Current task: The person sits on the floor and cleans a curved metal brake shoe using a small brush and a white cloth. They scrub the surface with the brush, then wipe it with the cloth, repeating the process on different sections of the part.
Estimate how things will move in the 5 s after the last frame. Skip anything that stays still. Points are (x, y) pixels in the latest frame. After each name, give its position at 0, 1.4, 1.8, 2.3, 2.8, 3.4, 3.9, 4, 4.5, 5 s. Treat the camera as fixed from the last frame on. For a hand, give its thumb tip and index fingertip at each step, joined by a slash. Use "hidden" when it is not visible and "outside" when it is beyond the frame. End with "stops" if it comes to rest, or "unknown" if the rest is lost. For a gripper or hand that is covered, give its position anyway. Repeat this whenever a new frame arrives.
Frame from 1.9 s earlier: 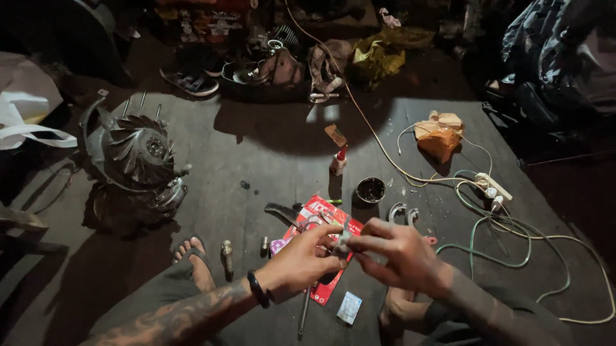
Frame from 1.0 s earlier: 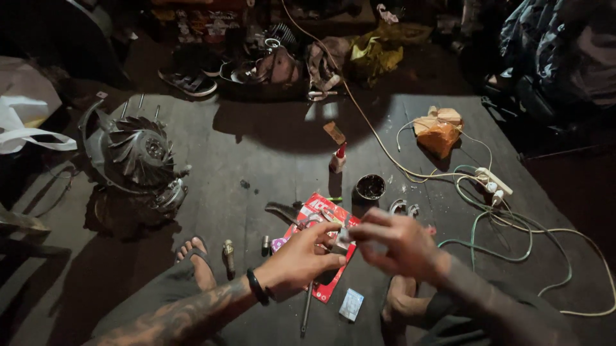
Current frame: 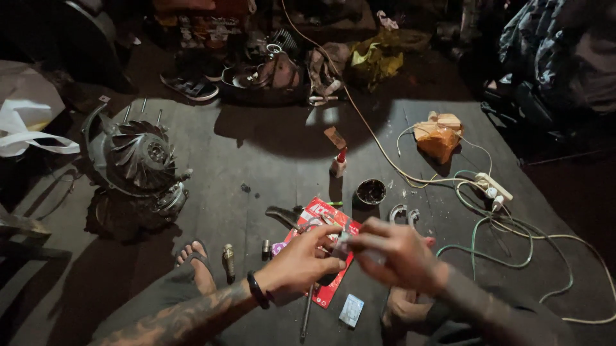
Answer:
small whitish cleaning cloth scrap: (345, 240) (351, 230) (348, 250) (360, 225) (352, 232) (351, 234) (352, 237) (353, 236) (357, 225) (352, 230)
right hand: (358, 253)/(344, 244) (360, 241)/(354, 228) (355, 260)/(350, 244) (363, 232)/(367, 226) (358, 240)/(354, 232) (359, 241)/(355, 230) (358, 248)/(353, 235) (359, 246)/(353, 233) (365, 233)/(359, 223) (360, 237)/(355, 228)

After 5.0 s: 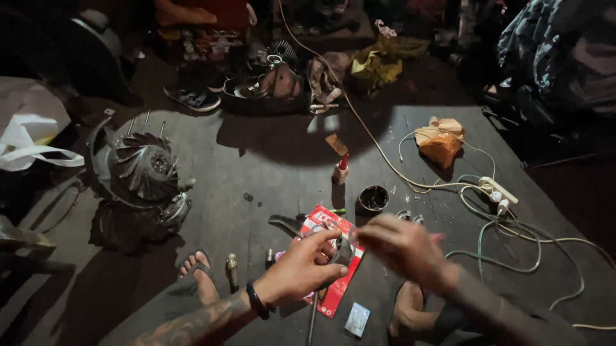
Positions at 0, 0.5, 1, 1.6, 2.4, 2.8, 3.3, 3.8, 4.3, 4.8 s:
small whitish cleaning cloth scrap: (354, 236) (348, 258) (359, 240) (353, 238) (343, 249) (345, 239) (351, 236) (345, 241) (340, 253) (341, 256)
left hand: (344, 270)/(345, 237) (343, 270)/(345, 235) (326, 274)/(343, 245) (334, 270)/(332, 234) (342, 278)/(339, 239) (343, 280)/(340, 244) (343, 275)/(341, 242) (341, 279)/(342, 242) (341, 280)/(339, 240) (342, 278)/(341, 237)
right hand: (362, 244)/(358, 235) (357, 266)/(348, 254) (365, 251)/(359, 234) (358, 252)/(348, 240) (357, 260)/(343, 251) (359, 242)/(349, 237) (358, 246)/(351, 240) (356, 245)/(349, 238) (358, 259)/(341, 251) (353, 263)/(342, 258)

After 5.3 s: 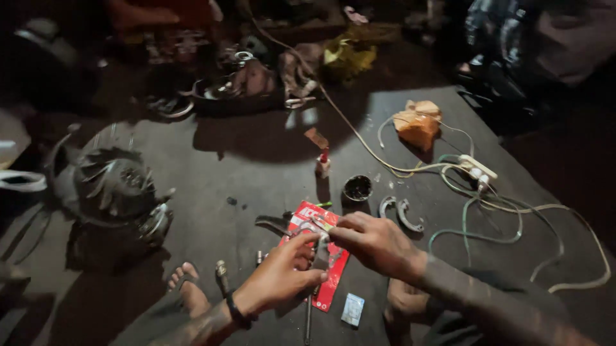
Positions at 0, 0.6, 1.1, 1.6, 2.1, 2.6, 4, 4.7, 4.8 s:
small whitish cleaning cloth scrap: (326, 236) (327, 237) (326, 240) (321, 249) (320, 259) (320, 261) (322, 260) (326, 244) (323, 252)
right hand: (337, 240)/(332, 235) (341, 242)/(331, 233) (339, 241)/(332, 236) (334, 255)/(324, 251) (334, 262)/(322, 256) (334, 263)/(323, 262) (330, 269)/(321, 259) (333, 252)/(329, 244) (329, 263)/(323, 254)

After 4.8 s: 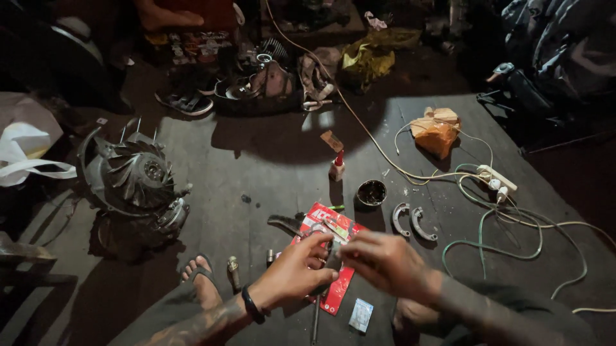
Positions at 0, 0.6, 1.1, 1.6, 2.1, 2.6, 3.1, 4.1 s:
right hand: (344, 262)/(338, 253) (341, 268)/(334, 259) (344, 256)/(339, 248) (349, 250)/(342, 240) (342, 265)/(335, 260) (340, 268)/(333, 260) (349, 261)/(334, 257) (349, 252)/(342, 243)

